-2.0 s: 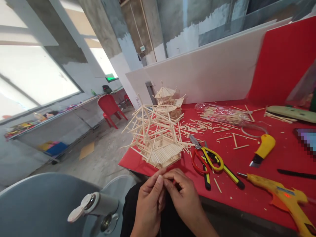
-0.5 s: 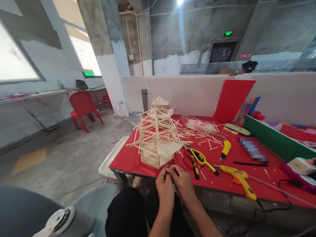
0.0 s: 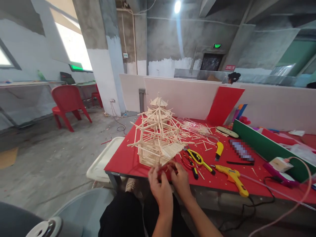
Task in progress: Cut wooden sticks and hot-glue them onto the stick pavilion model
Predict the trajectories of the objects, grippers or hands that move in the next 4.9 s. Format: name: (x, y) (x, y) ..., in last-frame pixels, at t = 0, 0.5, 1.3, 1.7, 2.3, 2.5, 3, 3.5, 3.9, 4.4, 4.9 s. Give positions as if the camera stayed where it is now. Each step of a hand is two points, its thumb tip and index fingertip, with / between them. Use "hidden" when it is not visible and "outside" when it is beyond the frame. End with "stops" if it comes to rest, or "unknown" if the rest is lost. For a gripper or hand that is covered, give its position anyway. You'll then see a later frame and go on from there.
left hand: (162, 171)/(161, 166) (143, 159)/(140, 151) (170, 179)/(163, 165) (171, 177)/(161, 166) (192, 161)/(194, 175) (192, 160)/(192, 171) (192, 158)/(196, 159) (192, 161)/(191, 164) (202, 166)/(199, 166) (220, 182)/(218, 182) (216, 179)/(213, 180)
right hand: (170, 165)/(169, 164) (157, 171)/(159, 161) (179, 163)/(179, 153) (184, 166)/(180, 157) (192, 166)/(189, 177) (199, 164)/(195, 161) (197, 168)/(194, 173) (190, 154)/(190, 149) (199, 189)/(198, 197) (213, 176)/(211, 173) (211, 173)/(207, 171)

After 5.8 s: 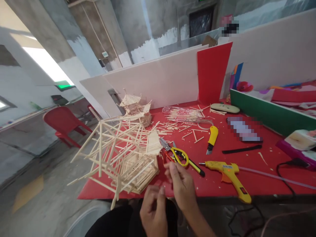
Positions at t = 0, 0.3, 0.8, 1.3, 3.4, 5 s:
large wooden stick pavilion model: (123, 157) (125, 159) (117, 166) (124, 160) (120, 159) (120, 159)
red and yellow handled scissors: (173, 153) (173, 153) (173, 153) (173, 153) (173, 153) (173, 142)
left hand: (164, 190)/(166, 208) (138, 193)/(129, 202) (109, 197)/(106, 196) (122, 189)/(119, 189) (173, 213)/(199, 192) (163, 182)/(160, 174)
right hand: (170, 167)/(164, 166) (160, 178)/(155, 161) (145, 194)/(138, 183) (148, 171)/(143, 167) (190, 232)/(189, 191) (157, 153)/(159, 148)

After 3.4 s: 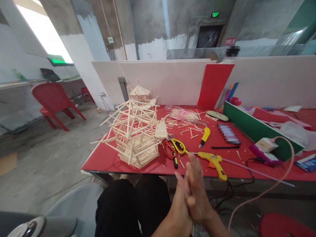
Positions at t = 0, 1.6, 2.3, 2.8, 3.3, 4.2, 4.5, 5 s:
red and yellow handled scissors: (173, 145) (177, 131) (171, 122) stops
short wooden stick: hidden hidden (165, 143) (160, 156) (173, 128) (166, 126) (166, 128) (162, 129)
left hand: (179, 170)/(195, 164) (166, 159)/(162, 155) (160, 158)/(159, 156) (163, 156)/(162, 157) (170, 154)/(168, 153) (167, 156)/(166, 156) stops
right hand: (188, 184)/(190, 159) (159, 140)/(160, 137) (166, 146)/(166, 147) (166, 160)/(160, 158) (177, 130)/(175, 130) (170, 127)/(166, 125) (170, 127)/(166, 125) (168, 130)/(161, 127)

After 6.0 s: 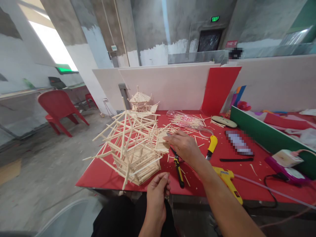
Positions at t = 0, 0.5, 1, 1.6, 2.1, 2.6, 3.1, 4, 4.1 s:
thin wooden stick: hidden hidden hidden (170, 142) (186, 176) (177, 174) (168, 143) (165, 144) (165, 144)
left hand: (169, 174)/(168, 174) (170, 173)/(169, 172) (175, 169)/(160, 158) (173, 169)/(169, 165) (177, 177)/(177, 177) (170, 171)/(170, 177) (170, 168)/(168, 165) (169, 170)/(168, 168) (169, 170)/(168, 169)
right hand: (171, 142)/(163, 138) (180, 145)/(178, 145) (172, 143)/(173, 140) (172, 137)/(174, 138) (180, 177)/(179, 177) (186, 174)/(182, 173) (173, 142)/(171, 141) (169, 144)/(167, 143) (169, 144)/(167, 143)

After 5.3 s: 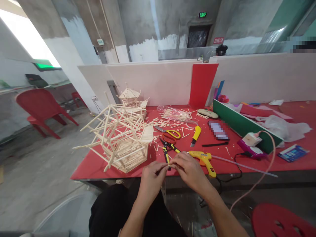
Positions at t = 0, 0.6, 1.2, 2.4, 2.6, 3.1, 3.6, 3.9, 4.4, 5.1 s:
red and yellow handled scissors: (168, 133) (165, 134) hidden (172, 186) (171, 184) (170, 177) (174, 175) (171, 178) (172, 181) (174, 181)
thin wooden stick: (169, 165) (158, 161) (155, 156) (161, 164) (161, 164) (164, 157) (169, 158) (165, 159) (163, 161) (166, 162)
left hand: (169, 167)/(173, 167) (157, 163)/(158, 163) (155, 157)/(155, 158) (159, 166)/(160, 170) (158, 166)/(161, 171) (161, 161)/(161, 171) (164, 162)/(163, 173) (163, 162)/(164, 172) (163, 164)/(161, 175) (164, 164)/(164, 174)
right hand: (172, 164)/(169, 165) (166, 132)/(167, 129) unknown

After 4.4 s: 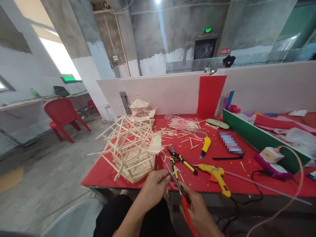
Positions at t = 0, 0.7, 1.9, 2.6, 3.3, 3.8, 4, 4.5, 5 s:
red and yellow handled scissors: (182, 195) (184, 196) (184, 200) (179, 166) (164, 162) stops
thin wooden stick: (172, 172) (176, 174) (169, 173) (158, 172) (146, 177) (144, 175) (143, 172) (142, 163) (142, 165)
left hand: (173, 176)/(170, 188) (174, 176)/(173, 186) (167, 175)/(165, 187) (162, 170)/(159, 171) (144, 178)/(146, 177) (143, 175)/(144, 179) (142, 171)/(143, 175) (141, 163)/(142, 168) (142, 159)/(141, 167)
right hand: (181, 203)/(172, 181) (183, 204)/(174, 184) (176, 202)/(172, 195) (181, 170)/(184, 159) (161, 169)/(161, 162) (150, 180)/(146, 173) (147, 179)/(142, 172) (147, 169)/(143, 165) (147, 169)/(142, 164)

